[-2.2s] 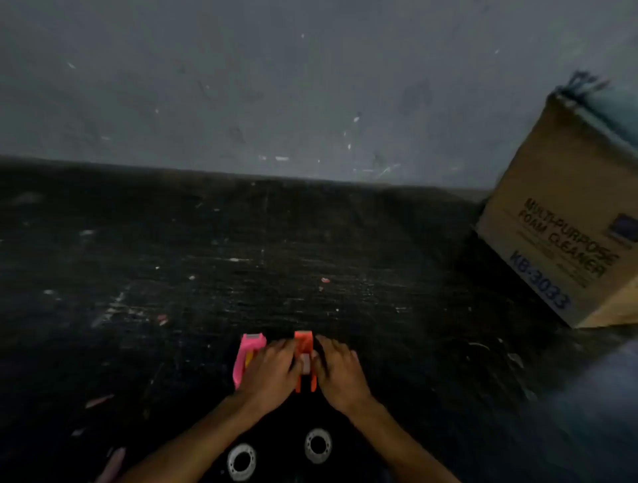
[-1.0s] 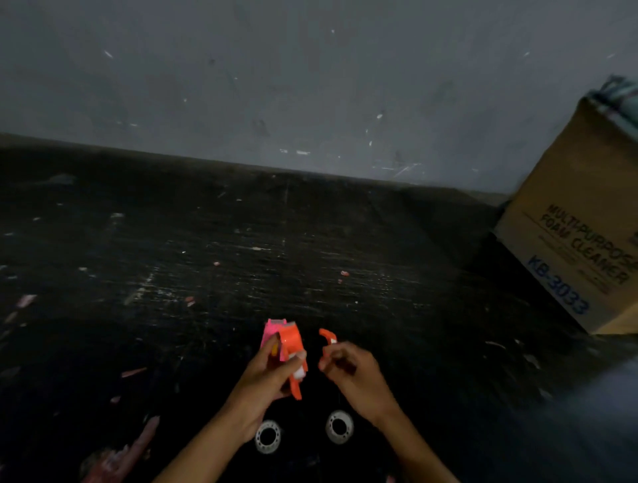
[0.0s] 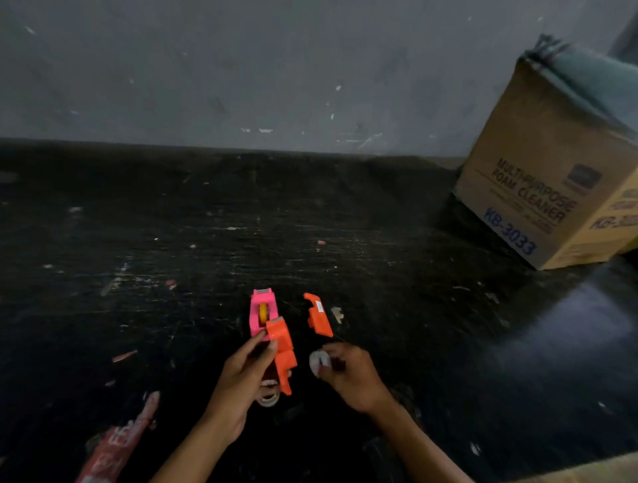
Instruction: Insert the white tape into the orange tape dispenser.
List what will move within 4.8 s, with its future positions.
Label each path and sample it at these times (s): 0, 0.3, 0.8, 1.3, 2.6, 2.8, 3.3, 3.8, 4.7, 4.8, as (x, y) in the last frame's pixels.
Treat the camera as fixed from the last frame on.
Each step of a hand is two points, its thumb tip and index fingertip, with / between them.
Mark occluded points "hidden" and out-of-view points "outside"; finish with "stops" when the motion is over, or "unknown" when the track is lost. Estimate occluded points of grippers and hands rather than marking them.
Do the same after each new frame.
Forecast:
orange tape dispenser body: (282, 353) (288, 346) (280, 328) (274, 331) (275, 350) (273, 341) (260, 350) (247, 362) (277, 364) (290, 346)
orange dispenser side cover: (318, 316) (318, 316) (317, 305) (294, 322) (290, 355) (288, 344) (273, 354) (261, 372) (289, 372) (302, 353)
white tape roll: (320, 362) (303, 353) (282, 339) (276, 342) (280, 367) (278, 359) (260, 363) (252, 377) (271, 391) (288, 369)
left hand: (277, 342)/(274, 324) (287, 337)/(280, 320) (271, 320)/(274, 311) (267, 322)/(270, 311) (270, 349)/(270, 311) (267, 339)/(269, 304) (255, 332)/(277, 323) (250, 333)/(269, 318) (288, 368)/(286, 317) (301, 344)/(292, 312)
right hand: (317, 364)/(318, 364) (305, 352)/(298, 345) (310, 305)/(315, 322) (301, 328)/(293, 317) (293, 361)/(280, 350) (291, 351)/(282, 328) (271, 349)/(264, 341) (256, 358)/(252, 353) (289, 315)/(281, 316) (302, 304)/(293, 300)

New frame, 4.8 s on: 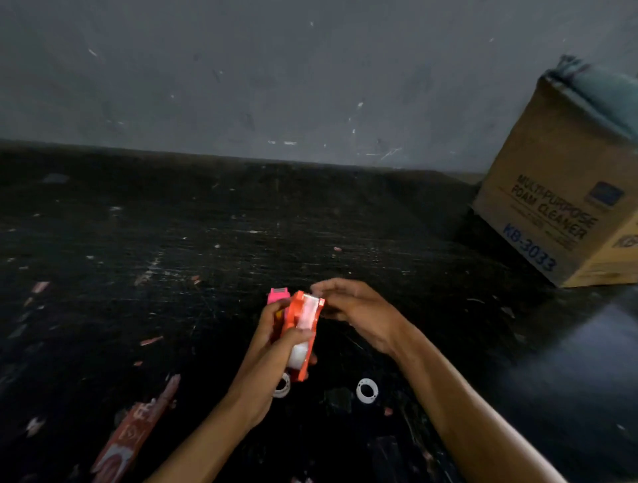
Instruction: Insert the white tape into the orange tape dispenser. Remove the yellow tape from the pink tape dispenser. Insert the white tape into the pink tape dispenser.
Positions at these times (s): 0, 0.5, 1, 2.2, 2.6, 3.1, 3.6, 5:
orange tape dispenser body: (302, 332) (330, 301) (326, 302) (325, 308) stops
orange dispenser side cover: (313, 338) (339, 301) (333, 303) (333, 309) stops
white tape roll: (299, 352) (336, 308) (327, 309) stops
white tape roll: (281, 385) (281, 385) (281, 385) (281, 385) (281, 385) (268, 361) (280, 349) (279, 306)
yellow tape roll: (279, 305) (279, 305) (279, 305) (287, 332) (309, 393) stops
small gray tape spindle: hidden hidden hidden hidden (250, 375) (240, 366) (271, 348) hidden
left hand: (312, 331)/(306, 303) (330, 296)/(330, 301) (325, 306)/(332, 303) (279, 335)/(292, 331) (241, 379)/(250, 365) (230, 372)/(236, 360) (273, 356)/(279, 342) (279, 326)/(281, 303)
right hand: (315, 298)/(307, 293) (337, 315)/(329, 299) (329, 322)/(328, 299) (285, 337)/(279, 328) (303, 405)/(306, 401) (264, 371)/(261, 353) (275, 358)/(271, 333) (277, 310)/(275, 310)

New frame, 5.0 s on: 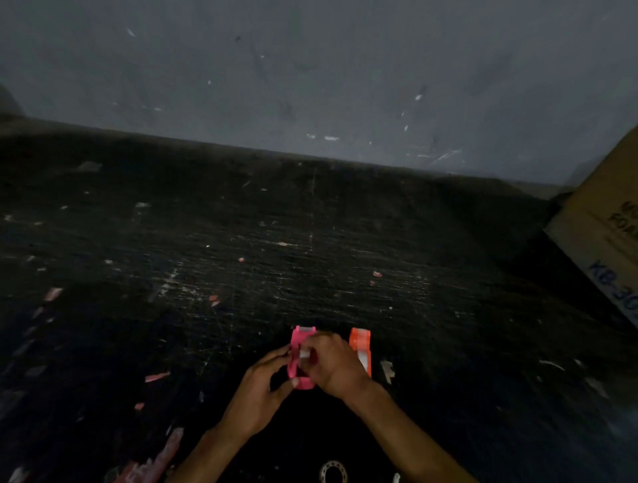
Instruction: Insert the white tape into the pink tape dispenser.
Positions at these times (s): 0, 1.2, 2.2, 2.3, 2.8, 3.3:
thin white tape ring: outside outside outside outside (364, 470) (263, 364)
yellow tape roll: (333, 474) (333, 474) (333, 474) (333, 474) (305, 460) (215, 365)
left hand: (302, 381)/(307, 354) (291, 393)/(301, 364) (313, 392)/(312, 352) (327, 425)/(331, 383) outside/(325, 435) (221, 369)/(224, 331)
right hand: (301, 360)/(298, 359) (312, 318)/(306, 322) (374, 351)/(368, 347) (396, 392)/(390, 386) outside/(364, 459) (259, 375)/(261, 351)

